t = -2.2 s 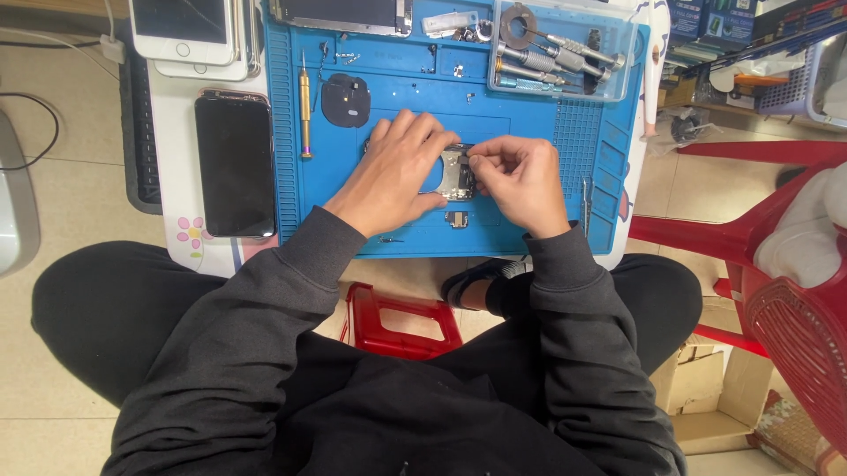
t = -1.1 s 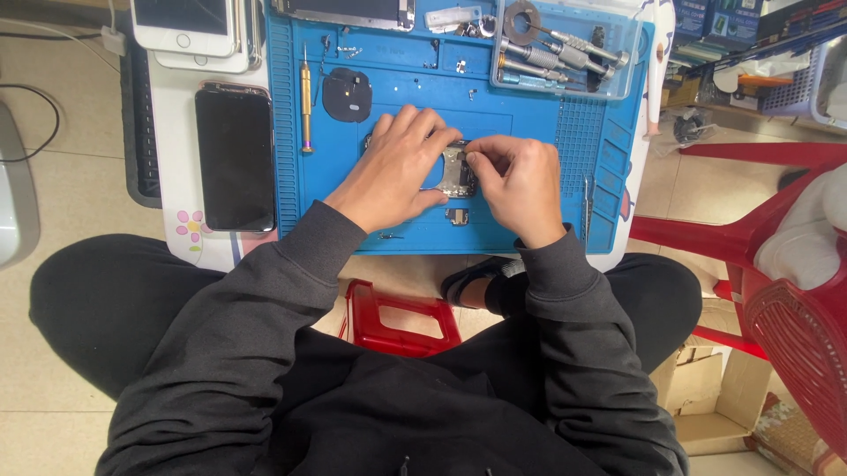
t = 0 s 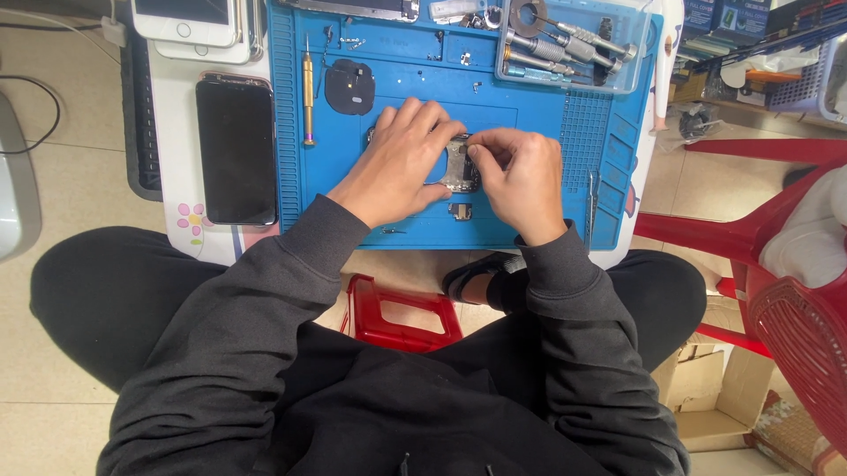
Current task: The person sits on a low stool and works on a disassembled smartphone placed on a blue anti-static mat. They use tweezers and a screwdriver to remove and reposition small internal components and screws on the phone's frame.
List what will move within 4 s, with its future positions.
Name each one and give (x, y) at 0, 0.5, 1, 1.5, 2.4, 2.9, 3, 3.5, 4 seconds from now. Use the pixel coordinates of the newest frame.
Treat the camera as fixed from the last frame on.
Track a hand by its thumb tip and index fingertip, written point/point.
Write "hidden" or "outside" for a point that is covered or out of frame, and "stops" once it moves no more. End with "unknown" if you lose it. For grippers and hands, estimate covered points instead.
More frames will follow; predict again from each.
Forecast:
small dark flat strip: (471, 145) (470, 144) (482, 150) (493, 150) (502, 162) (513, 199) (515, 199) (526, 198) (526, 198)
left hand: (443, 192)/(459, 132) (442, 193)/(460, 133) (441, 193)/(458, 131) (443, 193)/(462, 134) (457, 174)/(442, 155) (438, 142)/(439, 145) (439, 143)/(440, 145) (430, 134)/(404, 129) (445, 177)/(452, 141)
right hand: (478, 148)/(471, 145) (477, 142)/(466, 141) (494, 153)/(488, 149) (504, 149)/(498, 145) (511, 160)/(507, 152) (529, 202)/(526, 197) (530, 201)/(528, 198) (567, 184)/(584, 194) (595, 208)/(604, 201)

